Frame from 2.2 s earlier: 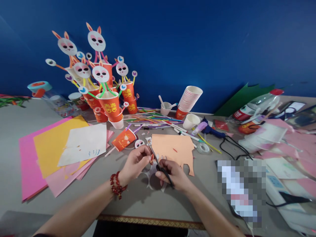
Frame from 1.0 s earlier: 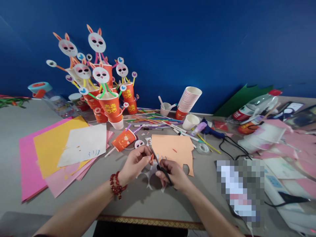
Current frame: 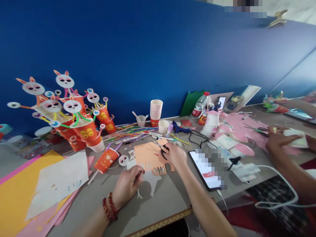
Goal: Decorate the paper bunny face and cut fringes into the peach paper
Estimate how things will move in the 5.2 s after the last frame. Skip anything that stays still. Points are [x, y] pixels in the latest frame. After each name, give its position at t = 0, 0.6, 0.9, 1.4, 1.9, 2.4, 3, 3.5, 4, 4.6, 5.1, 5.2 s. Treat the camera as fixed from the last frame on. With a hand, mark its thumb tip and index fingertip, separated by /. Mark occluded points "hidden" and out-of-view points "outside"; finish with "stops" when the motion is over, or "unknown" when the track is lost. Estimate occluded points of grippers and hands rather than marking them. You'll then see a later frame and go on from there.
small orange paper ear piece: hidden hidden hidden [144, 170] [144, 170] [146, 168] [156, 153] [157, 150] [154, 154] [152, 156] [152, 160] hidden
red paper cup with purple straws: [107, 160] [107, 160] [107, 160] [107, 160] [107, 160] [107, 160] [106, 154] [107, 166] [106, 158] [103, 158] stops
round paper bunny face with green back: [123, 161] [123, 161] [123, 161] [123, 161] [123, 161] [123, 161] [123, 161] [123, 161] [123, 161] [129, 161] [135, 161] [138, 163]
left hand: [141, 174]/[143, 175] [142, 174]/[146, 175] [143, 173]/[146, 174] [142, 172]/[144, 171] [143, 170]/[142, 172] [135, 165]/[137, 166] [110, 155]/[103, 144] [109, 160]/[107, 149] [114, 158]/[112, 147] [121, 162]/[130, 157] [134, 164]/[135, 153] [138, 166]/[138, 155]
right hand: [162, 151]/[167, 151] [163, 153]/[167, 153] [164, 154]/[165, 154] [149, 171]/[146, 170] [148, 172]/[147, 169] [148, 168]/[150, 167] [155, 152]/[157, 154] [158, 151]/[156, 149] [156, 155]/[153, 153] [156, 159]/[152, 157] [156, 161]/[153, 161] [155, 160]/[153, 161]

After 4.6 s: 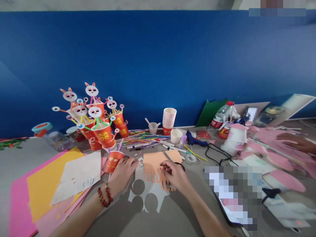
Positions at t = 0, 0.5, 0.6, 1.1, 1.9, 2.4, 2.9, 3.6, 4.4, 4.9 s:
round paper bunny face with green back: [138, 168] [143, 170] [145, 172] [149, 175] [150, 179] [150, 180] [148, 177] [148, 176] [148, 174] [146, 175]
left hand: [130, 168]/[139, 164] [141, 173]/[144, 161] [145, 175]/[147, 163] [147, 174]/[147, 174] [148, 176]/[145, 180] [148, 177]/[145, 181] [145, 173]/[144, 178] [144, 172]/[144, 176] [145, 173]/[147, 169] [148, 179]/[148, 167]
right hand: [165, 170]/[160, 168] [164, 172]/[162, 172] [163, 171]/[161, 172] [154, 175]/[159, 180] [154, 177]/[158, 181] [155, 178]/[159, 182] [154, 180]/[158, 182] [154, 178]/[158, 182] [154, 179]/[156, 182] [153, 185]/[152, 186]

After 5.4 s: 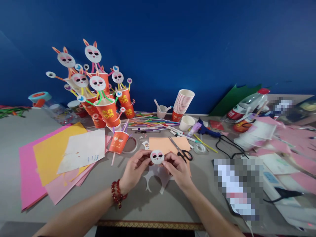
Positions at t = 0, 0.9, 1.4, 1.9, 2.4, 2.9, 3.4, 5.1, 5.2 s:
round paper bunny face with green back: [157, 157] [156, 160] [156, 160] [156, 160] [155, 161] [155, 161] [155, 162] [149, 156] [150, 157]
white and purple glue stick: [195, 129] [195, 129] [195, 129] [195, 129] [195, 129] [195, 129] [195, 129] hidden [200, 123]
left hand: [152, 158]/[155, 153] [151, 157]/[151, 156] [151, 158]/[151, 154] [151, 158]/[151, 154] [156, 166]/[154, 155] [157, 167]/[156, 155] [153, 163]/[156, 155] [148, 160]/[156, 155] [147, 162]/[157, 155]
right hand: [163, 160]/[165, 165] [160, 165]/[164, 169] [161, 167]/[165, 171] [161, 167]/[165, 171] [159, 170]/[160, 174] [158, 172]/[158, 175] [165, 161]/[165, 165] unknown

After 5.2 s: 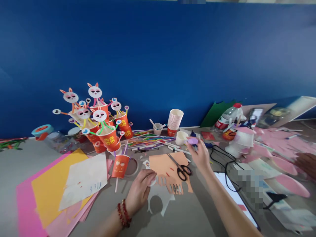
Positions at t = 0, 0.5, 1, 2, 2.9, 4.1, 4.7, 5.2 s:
round paper bunny face with green back: [153, 180] [154, 180] [156, 186] [156, 186] [156, 186] [158, 190] [161, 185] [162, 183]
white and purple glue stick: [192, 141] [179, 166] [168, 186] [178, 185] [172, 182] [180, 188] [179, 191] [180, 187]
purple glue stick cap: [194, 141] [178, 163] [163, 185] hidden [144, 157] stops
left hand: [149, 185]/[158, 176] [154, 182]/[157, 172] [161, 191]/[163, 179] [148, 160]/[148, 160] [168, 186]/[168, 177] [156, 186]/[156, 187] [161, 188]/[162, 182] [161, 187]/[166, 176]
right hand: [188, 144]/[187, 140] [177, 170]/[174, 165] [166, 190]/[165, 186] [180, 184]/[176, 182] [177, 180]/[174, 180] [177, 184]/[179, 184] [174, 190]/[176, 184] [175, 186]/[177, 181]

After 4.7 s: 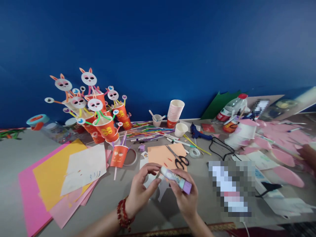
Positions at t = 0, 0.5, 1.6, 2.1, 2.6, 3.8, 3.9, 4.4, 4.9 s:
white and purple glue stick: [176, 180] [177, 177] [172, 175] [171, 177] [169, 176] [170, 174] [171, 173] [172, 172] [173, 171]
left hand: [158, 177]/[160, 171] [158, 176]/[163, 166] [156, 175]/[160, 165] [156, 175]/[160, 165] [155, 175]/[159, 165] stops
right hand: [171, 179]/[173, 174] [172, 175]/[174, 170] [167, 174]/[169, 169] [165, 175]/[167, 171] [164, 173]/[166, 170] [164, 171]/[165, 169] [165, 170]/[166, 168] [166, 169]/[166, 168] [167, 168]/[168, 168]

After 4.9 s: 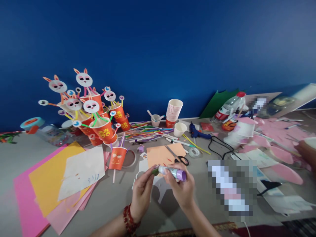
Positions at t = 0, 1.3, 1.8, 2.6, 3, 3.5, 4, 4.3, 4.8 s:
round paper bunny face with green back: [155, 171] [155, 172] [155, 172] [154, 166] [156, 170] [158, 175] [156, 173] [147, 156] [147, 146]
white and purple glue stick: [172, 172] [169, 173] [171, 174] [187, 168] [185, 170] [184, 167] [193, 157] [180, 156] [167, 153]
left hand: [153, 176]/[156, 167] [154, 176]/[156, 167] [153, 176]/[156, 167] [150, 170]/[152, 163] [153, 171]/[157, 165] [153, 179]/[163, 172] [152, 174]/[159, 170] [145, 159]/[148, 156] [147, 147]/[146, 148]
right hand: [167, 170]/[168, 170] [163, 170]/[164, 170] [165, 170]/[166, 170] [186, 165]/[184, 164] [188, 172]/[185, 168] [185, 170]/[181, 163] [189, 160]/[192, 154] [178, 158]/[179, 153] [167, 156]/[165, 151]

